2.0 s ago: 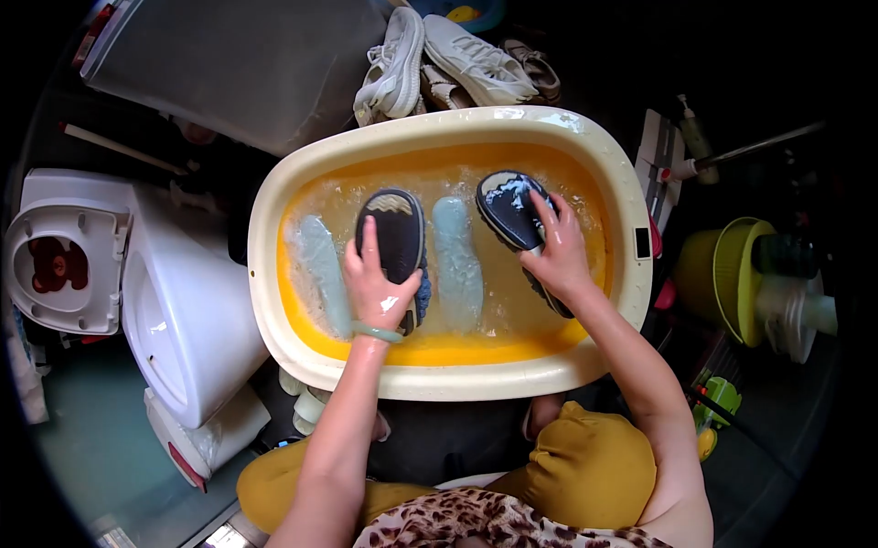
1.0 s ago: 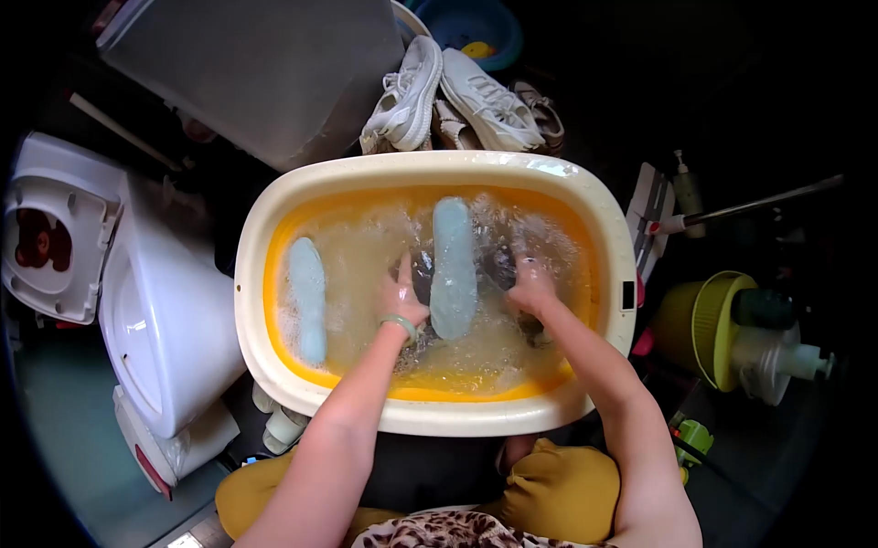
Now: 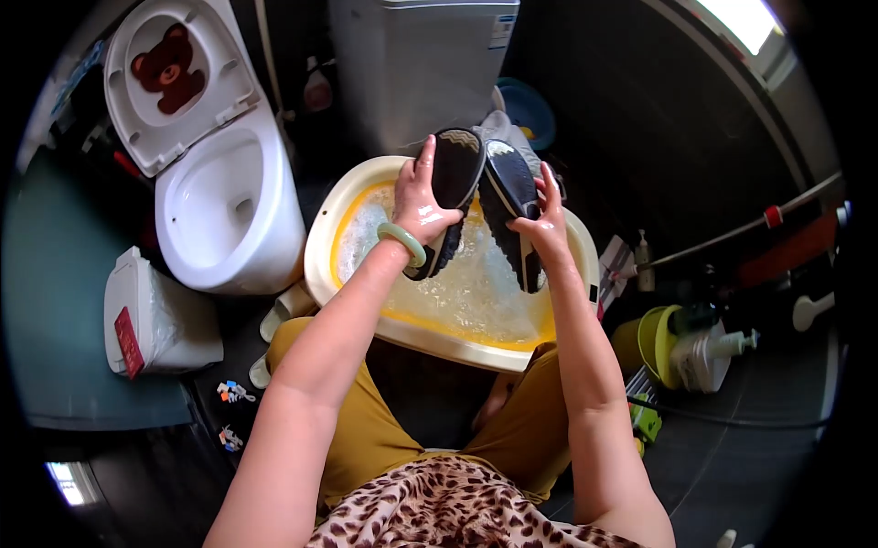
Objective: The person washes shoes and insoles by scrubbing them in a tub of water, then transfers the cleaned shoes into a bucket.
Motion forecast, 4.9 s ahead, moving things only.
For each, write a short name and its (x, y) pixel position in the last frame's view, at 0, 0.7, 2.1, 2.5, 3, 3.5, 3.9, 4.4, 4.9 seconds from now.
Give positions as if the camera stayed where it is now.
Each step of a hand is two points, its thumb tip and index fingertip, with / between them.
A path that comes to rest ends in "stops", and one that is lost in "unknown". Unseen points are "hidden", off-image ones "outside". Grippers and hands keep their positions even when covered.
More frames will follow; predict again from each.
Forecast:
dark slipper with blue fuzzy lining: (447, 199) (455, 183) (460, 169) (420, 181) (398, 168) hidden hidden hidden hidden
dark slipper with blue fuzzy lining: (514, 212) (502, 195) (481, 179) (450, 190) (448, 183) (449, 169) (453, 170) (451, 174) (447, 167)
left hand: (445, 192)/(417, 113) (456, 167)/(410, 99) (485, 174)/(431, 112) (426, 144)/(408, 129) (414, 117)/(385, 122) (407, 101)/(398, 119) (398, 99)/(402, 124) (394, 101)/(406, 130) (403, 93)/(405, 117)
right hand: (498, 201)/(529, 140) (502, 191)/(515, 136) (449, 189)/(455, 162) (454, 187)/(479, 146) (444, 197)/(455, 166) (449, 175)/(459, 164) (457, 168)/(466, 160) (453, 166)/(456, 160) (448, 172)/(453, 163)

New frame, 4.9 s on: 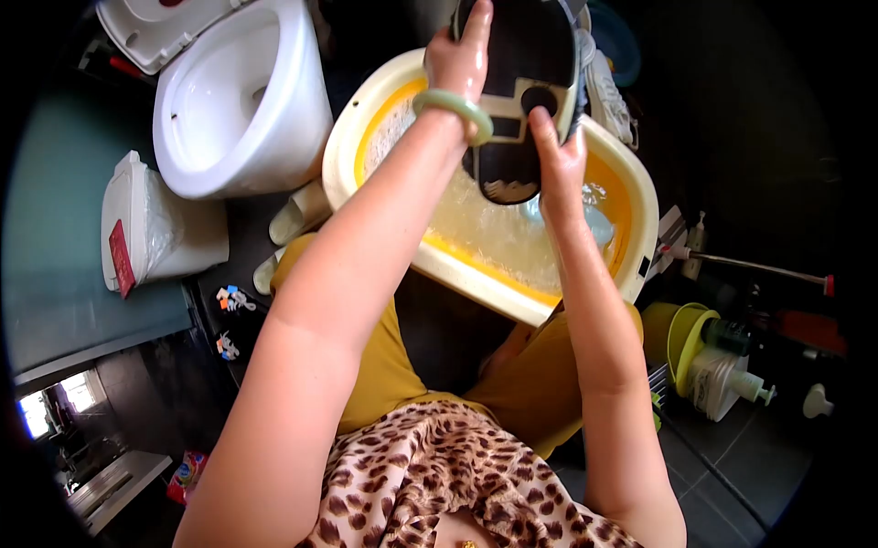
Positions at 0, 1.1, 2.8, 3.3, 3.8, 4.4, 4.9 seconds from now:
dark slipper with blue fuzzy lining: (521, 85) (549, 103) hidden hidden hidden hidden (188, 455)
left hand: outside/(475, 10) (547, 9)/(512, 29) unknown
right hand: (522, 93)/(529, 81) (597, 59)/(569, 47) unknown

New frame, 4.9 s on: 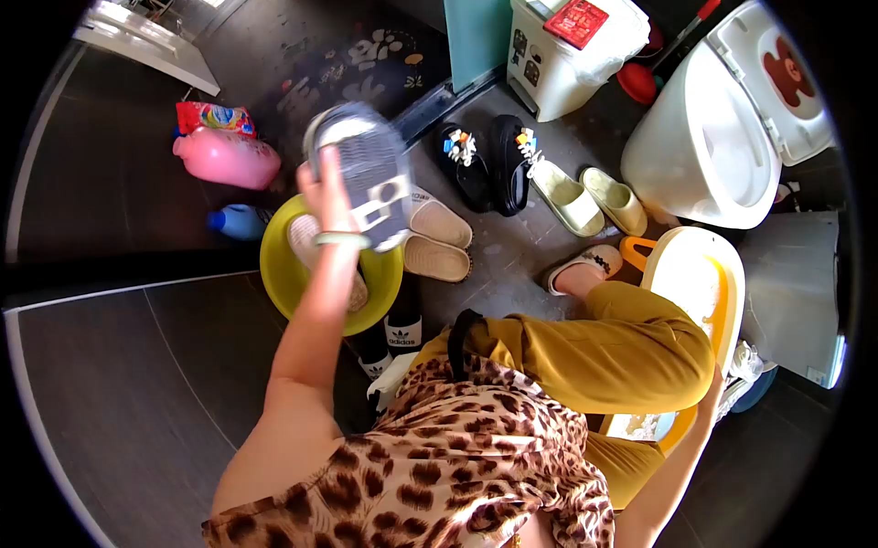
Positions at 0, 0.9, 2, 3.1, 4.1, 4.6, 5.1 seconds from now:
dark slipper with blue fuzzy lining: (365, 175) hidden hidden (341, 247) (341, 247) (341, 247) hidden
left hand: (318, 123)/(328, 122) (625, 107)/(622, 82) (758, 307)/(745, 340) (650, 329)/(641, 317) (651, 337)/(639, 330) (647, 344)/(633, 337) (659, 352)/(652, 348)
right hand: (691, 344)/(691, 338) (677, 390)/(678, 385) (709, 409)/(706, 386) (666, 354)/(662, 339) (715, 348)/(704, 336) (696, 359)/(685, 350) (655, 364)/(648, 354)

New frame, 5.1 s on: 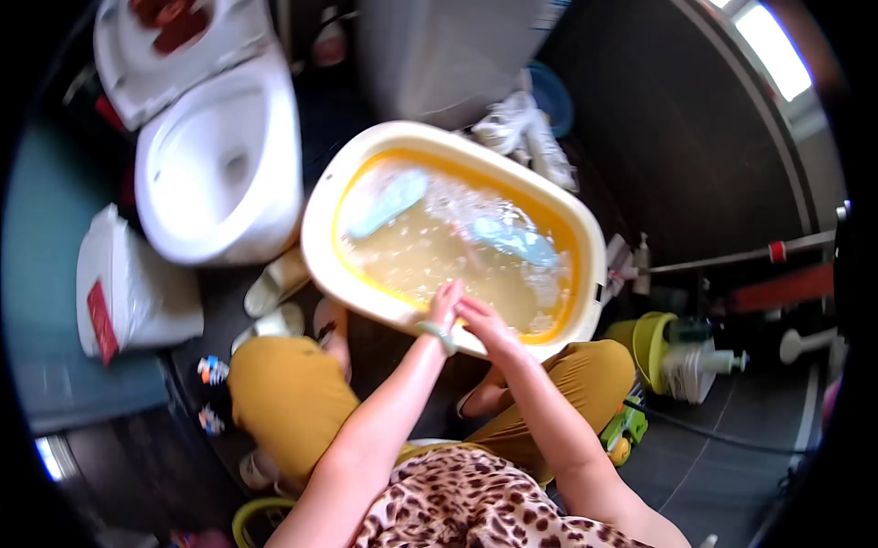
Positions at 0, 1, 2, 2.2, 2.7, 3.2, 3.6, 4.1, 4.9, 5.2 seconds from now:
white lace-up sneaker: (547, 151) (536, 139) (465, 266) (465, 266) (465, 266) (465, 266) (464, 275) (445, 273) (453, 268) (439, 224)
white lace-up sneaker: (505, 122) (505, 122) (505, 122) (505, 122) (499, 119) (524, 201) (496, 251) (482, 260) (501, 262) (512, 229)
left hand: (444, 259)/(445, 258) (430, 280)/(427, 280) (432, 276)/(428, 278) (432, 280)/(429, 276) (433, 284)/(432, 279) (433, 281)/(432, 277) (452, 272)/(429, 246) (456, 264)/(420, 251) (450, 252)/(411, 217) (443, 224)/(419, 169)
right hand: (446, 284)/(441, 276) (536, 157)/(538, 153) (501, 251)/(500, 250) (485, 238)/(485, 220) (480, 110)/(496, 122) (544, 204)/(543, 191) (493, 275)/(498, 239) (466, 277)/(469, 246) (486, 258)/(490, 229) (503, 234)/(512, 198)

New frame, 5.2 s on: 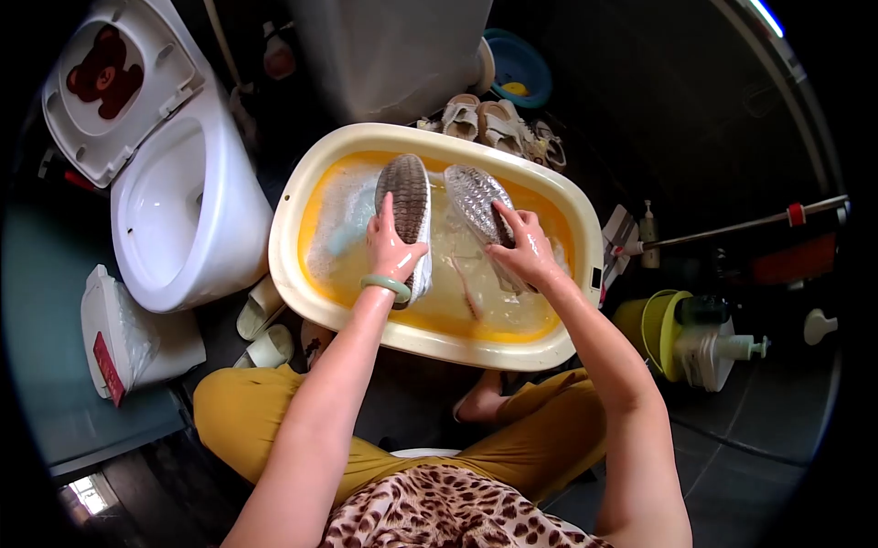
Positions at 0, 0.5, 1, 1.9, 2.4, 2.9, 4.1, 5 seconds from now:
white lace-up sneaker: (403, 226) (413, 233) (403, 236) (427, 230) (421, 255) (421, 264) (421, 253) (417, 190)
white lace-up sneaker: (484, 222) (458, 232) (468, 240) (481, 236) (464, 248) (474, 255) (469, 257) (515, 220)
left hand: (411, 224)/(375, 169) (416, 248)/(397, 211) (413, 250)/(394, 215) (423, 241)/(419, 192) (430, 257)/(425, 237) (419, 252)/(406, 204) (420, 256)/(412, 223) (418, 196)/(386, 115)
right hand: (478, 227)/(485, 184) (449, 248)/(447, 221) (441, 250)/(442, 223) (466, 242)/(476, 207) (445, 248)/(460, 229) (459, 250)/(471, 219) (442, 258)/(453, 240) (502, 227)/(530, 165)

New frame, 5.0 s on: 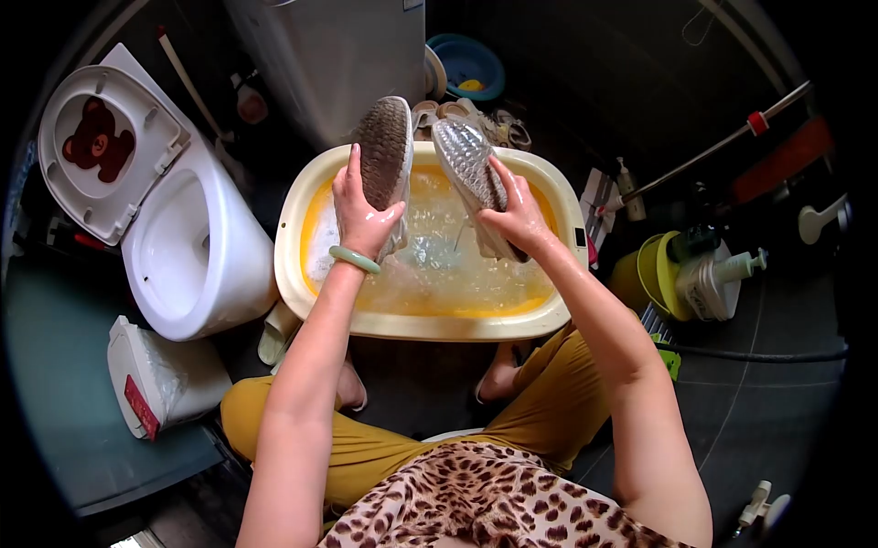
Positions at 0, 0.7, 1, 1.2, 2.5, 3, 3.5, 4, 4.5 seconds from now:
white lace-up sneaker: (383, 175) (425, 242) (422, 246) (411, 241) (386, 176) (389, 182) (390, 172) (395, 165) (395, 158)
white lace-up sneaker: (477, 185) (462, 231) (466, 245) (457, 233) (444, 162) (446, 167) (427, 162) (427, 165) (418, 141)
left hand: (389, 184)/(344, 122) (430, 248)/(418, 216) (434, 249)/(423, 227) (426, 245)/(409, 219) (389, 194)/(338, 116) (393, 198)/(339, 119) (394, 204)/(347, 120) (413, 195)/(358, 112) (422, 179)/(344, 129)
right hand: (469, 195)/(481, 137) (446, 248)/(454, 215) (443, 256)/(454, 239) (446, 237)/(461, 215) (441, 186)/(454, 111) (440, 192)/(452, 113) (421, 206)/(428, 116) (402, 210)/(422, 120) (389, 202)/(413, 124)

